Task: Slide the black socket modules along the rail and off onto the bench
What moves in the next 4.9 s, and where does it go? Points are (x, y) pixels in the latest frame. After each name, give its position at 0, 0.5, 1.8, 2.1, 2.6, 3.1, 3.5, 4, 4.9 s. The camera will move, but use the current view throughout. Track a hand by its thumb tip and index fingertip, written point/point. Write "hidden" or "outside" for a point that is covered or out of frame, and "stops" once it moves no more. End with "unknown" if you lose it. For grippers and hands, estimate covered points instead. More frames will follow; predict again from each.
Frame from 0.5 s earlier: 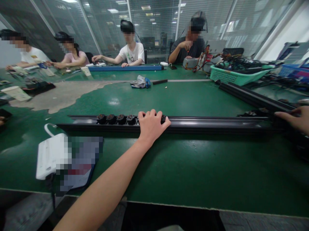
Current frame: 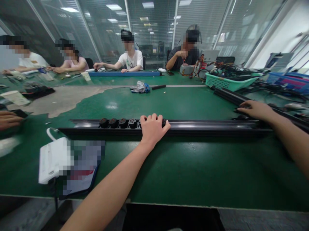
black socket module: (164, 123) (164, 123) (165, 122) (166, 122) (170, 122) (175, 122) (179, 122) (184, 122) (204, 122)
black socket module: hidden hidden hidden hidden hidden (154, 123) (154, 123) (162, 123) (192, 124)
black socket module: hidden hidden hidden hidden hidden hidden (145, 122) (153, 123) (181, 123)
black socket module: (143, 122) (143, 122) (143, 122) (143, 122) (143, 122) (143, 122) (143, 122) (143, 122) (171, 124)
black socket module: (133, 123) (133, 123) (133, 123) (133, 123) (133, 123) (133, 123) (134, 123) (135, 123) (162, 123)
black socket module: (124, 123) (124, 123) (124, 123) (124, 123) (124, 123) (124, 123) hidden hidden (153, 122)
black socket module: (113, 123) (113, 123) (113, 123) (113, 123) (113, 123) (113, 123) hidden hidden (144, 121)
left hand: (167, 121)/(162, 122) (167, 121)/(161, 121) (153, 116)/(151, 121) (153, 116)/(151, 121) (153, 116)/(151, 121) (144, 106)/(142, 111) (119, 112)/(116, 114) (120, 107)/(121, 113) (143, 110)/(142, 114)

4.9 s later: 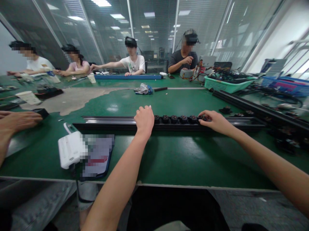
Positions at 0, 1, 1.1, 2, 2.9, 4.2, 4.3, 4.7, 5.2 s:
black socket module: (204, 118) (205, 119) (206, 118) (211, 118) (217, 118) (225, 117) (226, 117) (227, 117) (228, 118)
left hand: (150, 107)/(148, 111) (167, 112)/(161, 118) stops
right hand: (199, 121)/(199, 118) (202, 121)/(201, 119) (202, 121)/(201, 119) (203, 118)/(206, 118) (210, 120)/(213, 119) (218, 120)/(221, 119) (218, 120)/(221, 119) (219, 120)/(224, 118) (219, 119)/(226, 119)

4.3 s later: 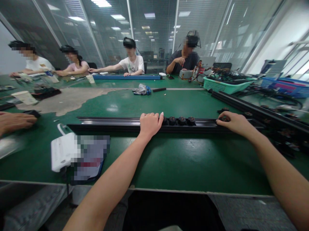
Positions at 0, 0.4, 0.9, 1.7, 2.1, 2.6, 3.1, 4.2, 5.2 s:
black socket module: (224, 119) (225, 119) (226, 120) (233, 119) (237, 119) (240, 119) (240, 119) (244, 120) (251, 121)
right hand: (216, 121)/(219, 121) (217, 121)/(222, 120) (217, 121)/(225, 121) (223, 121)/(231, 122) (228, 121)/(236, 121) (231, 122)/(236, 121) (232, 121)/(246, 119) (235, 120)/(239, 120) (241, 121)/(244, 120)

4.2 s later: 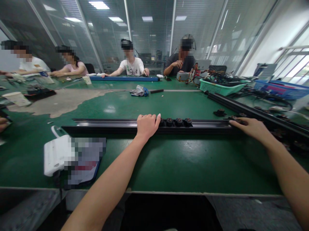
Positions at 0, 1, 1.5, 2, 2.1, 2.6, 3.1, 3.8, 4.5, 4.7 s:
black socket module: (239, 121) (245, 122) (251, 121) (259, 121) (260, 122) (264, 124) hidden hidden hidden hidden
black socket module: (188, 122) (188, 122) (188, 122) (188, 122) (188, 122) (188, 122) (188, 122) (189, 121) (194, 121) (195, 121)
right hand: (231, 121)/(234, 121) (237, 122)/(239, 121) (241, 122)/(247, 122) (249, 121)/(256, 122) (250, 122)/(258, 122) (257, 121)/(259, 125) (201, 123)/(196, 118) (187, 125)/(185, 120) (190, 124)/(190, 121) (191, 124)/(190, 121)

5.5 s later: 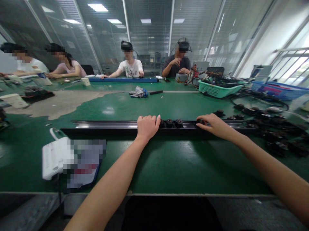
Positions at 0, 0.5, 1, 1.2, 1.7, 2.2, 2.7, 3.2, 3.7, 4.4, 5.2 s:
black socket module: (201, 122) (205, 122) (213, 122) (215, 121) (221, 121) (226, 121) (229, 121) (229, 122) (239, 121) (255, 122) (263, 116)
right hand: (197, 125)/(196, 122) (201, 125)/(200, 122) (208, 124)/(207, 122) (210, 124)/(210, 122) (216, 124)/(215, 122) (221, 124)/(220, 122) (224, 124)/(223, 121) (222, 123)/(226, 121) (231, 123)/(237, 122) (246, 122)/(252, 122) (254, 114)/(260, 113)

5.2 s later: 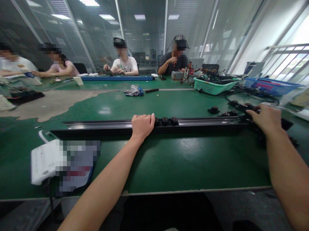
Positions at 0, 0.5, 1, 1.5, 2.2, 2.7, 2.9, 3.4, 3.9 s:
black socket module: (255, 112) (225, 109) (225, 110) stops
black socket module: (174, 121) (174, 121) (174, 121) (174, 120) (180, 119) (181, 120) (181, 119) (186, 119) (190, 119)
right hand: (247, 110)/(252, 109) (223, 108)/(226, 107) (191, 113)/(190, 111) (172, 124)/(167, 120) (178, 124)/(175, 121) (178, 122)/(176, 119) (178, 122)/(177, 120) (183, 122)/(182, 120) (185, 121)/(185, 119)

